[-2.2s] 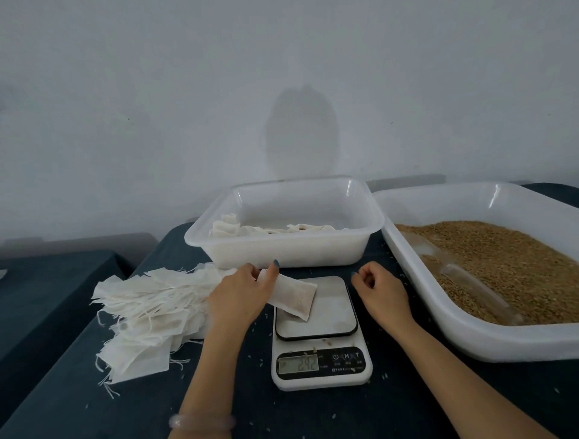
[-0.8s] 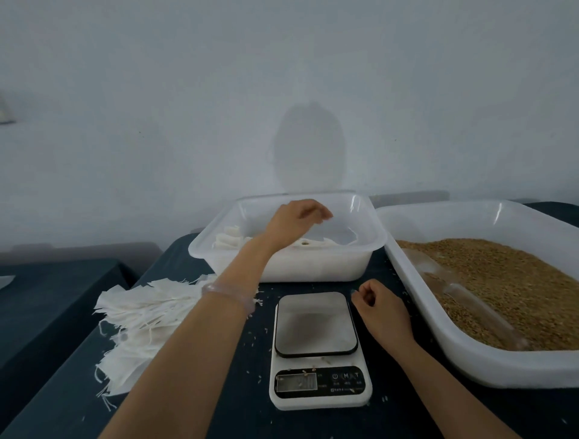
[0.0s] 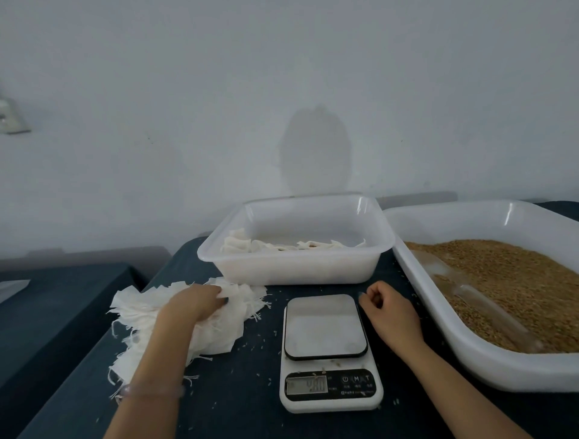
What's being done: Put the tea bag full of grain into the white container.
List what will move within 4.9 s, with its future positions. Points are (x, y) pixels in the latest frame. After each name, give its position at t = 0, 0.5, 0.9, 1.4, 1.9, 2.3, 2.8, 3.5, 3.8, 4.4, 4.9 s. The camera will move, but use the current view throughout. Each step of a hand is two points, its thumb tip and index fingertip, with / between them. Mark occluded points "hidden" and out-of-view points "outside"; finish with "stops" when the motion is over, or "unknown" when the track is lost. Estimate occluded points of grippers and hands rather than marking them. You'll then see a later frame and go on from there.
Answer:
white drawstring tea bag: (217, 303) (304, 280) (320, 309) (323, 301) (321, 295) (318, 289) (320, 302) (314, 305) (310, 301) (304, 296) (301, 297)
left hand: (223, 296)/(219, 291) (302, 273)/(295, 287) (321, 299)/(313, 299) (318, 294)/(311, 288) (315, 288)/(307, 297) (307, 273)/(306, 296) (331, 320)/(331, 291) (330, 316)/(326, 304) (319, 308)/(315, 296) (311, 302)/(307, 287) (305, 306)/(305, 292)
right hand: (360, 295)/(367, 304) (353, 285)/(359, 292) (334, 298)/(334, 286) (338, 293)/(353, 283) (336, 295)/(342, 281) (332, 297)/(341, 289) (336, 299)/(336, 301) (323, 313)/(315, 307) (323, 303)/(326, 286) (380, 246)/(379, 234) (464, 288)/(470, 287)

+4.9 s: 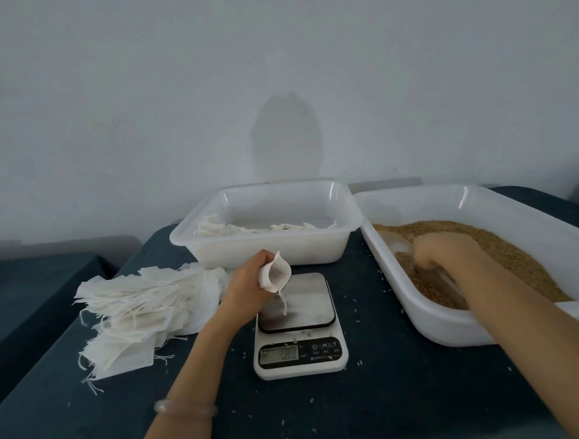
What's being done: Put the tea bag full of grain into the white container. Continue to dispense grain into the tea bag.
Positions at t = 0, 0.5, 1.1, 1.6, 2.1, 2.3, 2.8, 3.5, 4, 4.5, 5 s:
white drawstring tea bag: (274, 276) (271, 276) (271, 275) (269, 273) (266, 270) (263, 271) (271, 278) (274, 280) (272, 278) (271, 279) (267, 273)
clear plastic scoop: (423, 264) (431, 252) (424, 250) (415, 238) (352, 225) (336, 239) (335, 240) (324, 229) (325, 223) (328, 224) (343, 231)
left hand: (279, 285)/(278, 271) (277, 284)/(278, 271) (280, 281)/(277, 275) (284, 276)/(280, 267) (280, 274)/(276, 269) (275, 276)/(273, 268) (287, 284)/(282, 268) (294, 287)/(286, 272) (293, 284)/(289, 265) (290, 281)/(288, 265) (281, 275)/(282, 267)
right hand: (422, 262)/(428, 261) (444, 265)/(437, 247) (407, 257)/(414, 258) (398, 232)/(404, 244) (359, 230)/(349, 225) (351, 237)/(336, 233) (350, 233)/(329, 229) (338, 218)/(315, 213) (337, 211)/(313, 204) (340, 215)/(321, 207) (359, 232)/(338, 230)

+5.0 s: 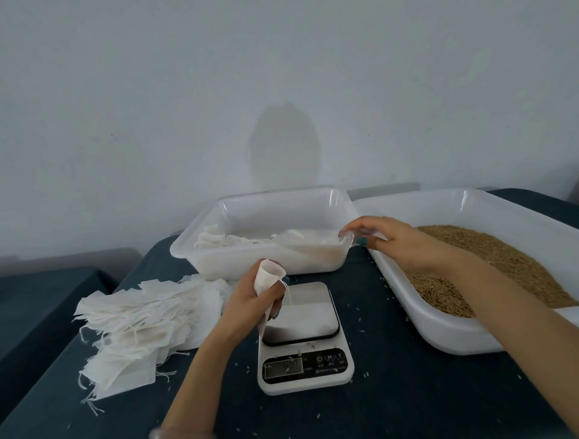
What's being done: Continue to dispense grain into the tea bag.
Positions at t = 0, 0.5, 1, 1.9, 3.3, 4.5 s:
white drawstring tea bag: (269, 284) (266, 287) (286, 286) (280, 294) (223, 217) hidden
clear plastic scoop: (344, 240) (423, 249) (424, 259) (425, 278) stops
left hand: (283, 286)/(284, 278) (275, 263)/(286, 264) (283, 264)/(291, 256) (248, 264)/(254, 260) (213, 197)/(222, 205) (241, 217)/(241, 241)
right hand: (360, 240)/(339, 238) (419, 243)/(428, 250) (351, 241)/(349, 234) (335, 275)/(338, 293) (333, 278)/(341, 297) (332, 279)/(339, 297)

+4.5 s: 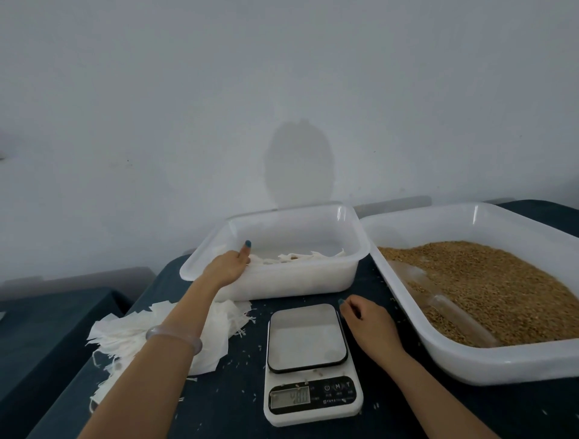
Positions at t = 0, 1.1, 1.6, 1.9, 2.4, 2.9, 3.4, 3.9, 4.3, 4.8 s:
white drawstring tea bag: hidden (208, 310) (279, 295) (293, 311) (305, 295) (294, 289) (289, 282) (298, 285) (295, 309) (290, 319)
left hand: (247, 239)/(249, 262) (209, 297)/(213, 297) (278, 294)/(276, 280) (288, 300)/(285, 288) (283, 303)/(276, 296) (304, 316)/(289, 312) (296, 307)/(289, 301) (297, 307)/(287, 297) (304, 313)/(295, 300) (313, 343)/(301, 300)
right hand: (339, 301)/(347, 320) (339, 301)/(345, 319) (326, 299)/(322, 301) (312, 313)/(313, 304) (327, 297)/(334, 289) (306, 317)/(309, 307) (313, 311)/(320, 293) (308, 321)/(300, 306) (305, 317)/(308, 316) (299, 328)/(299, 321)

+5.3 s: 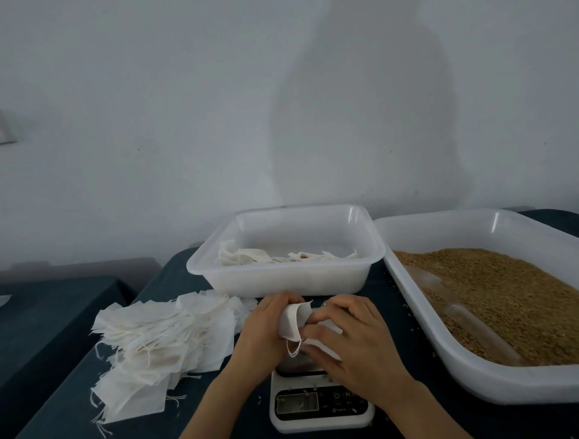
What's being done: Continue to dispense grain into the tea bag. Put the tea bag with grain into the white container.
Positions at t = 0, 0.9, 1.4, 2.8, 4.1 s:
white drawstring tea bag: (295, 321) (287, 313) (287, 314) (288, 316) (278, 307)
clear plastic scoop: (454, 309) (454, 309) (454, 307) (457, 300) (404, 251)
left hand: (307, 331)/(304, 310) (304, 321)/(293, 299) (302, 324)/(294, 300) (305, 327)/(294, 302) (297, 311)/(288, 297)
right hand: (301, 341)/(305, 328) (406, 248)/(405, 244) (460, 301)/(452, 286) (436, 285)/(438, 287) (412, 253)/(398, 247)

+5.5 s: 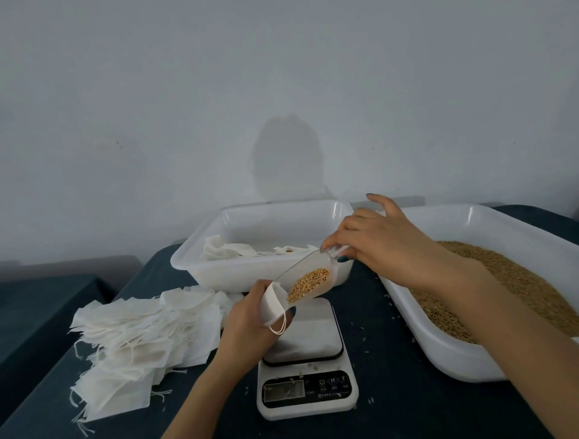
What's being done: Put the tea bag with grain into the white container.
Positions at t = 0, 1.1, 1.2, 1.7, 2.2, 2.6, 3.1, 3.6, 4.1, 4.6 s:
white drawstring tea bag: (274, 304) (270, 300) (268, 299) (262, 304) (294, 310) (290, 317) (288, 318) (289, 317) (280, 283) (255, 233)
clear plastic scoop: (328, 256) (313, 230) (323, 227) (421, 257) (433, 293) stops
left hand: (295, 309)/(281, 290) (287, 301)/(280, 292) (285, 300)/(280, 291) (265, 275)/(285, 276) (286, 289)/(290, 291) (272, 289)/(268, 274) (247, 281)/(245, 279) (265, 293)/(262, 311) (266, 261)/(271, 260) (260, 234)/(259, 240)
right hand: (335, 252)/(319, 242) (331, 217)/(307, 209) (334, 221)/(317, 210) (421, 250)/(436, 265) (420, 279)/(439, 281) (311, 274)/(315, 278) (343, 289)/(351, 311) (342, 290)/(353, 312) stops

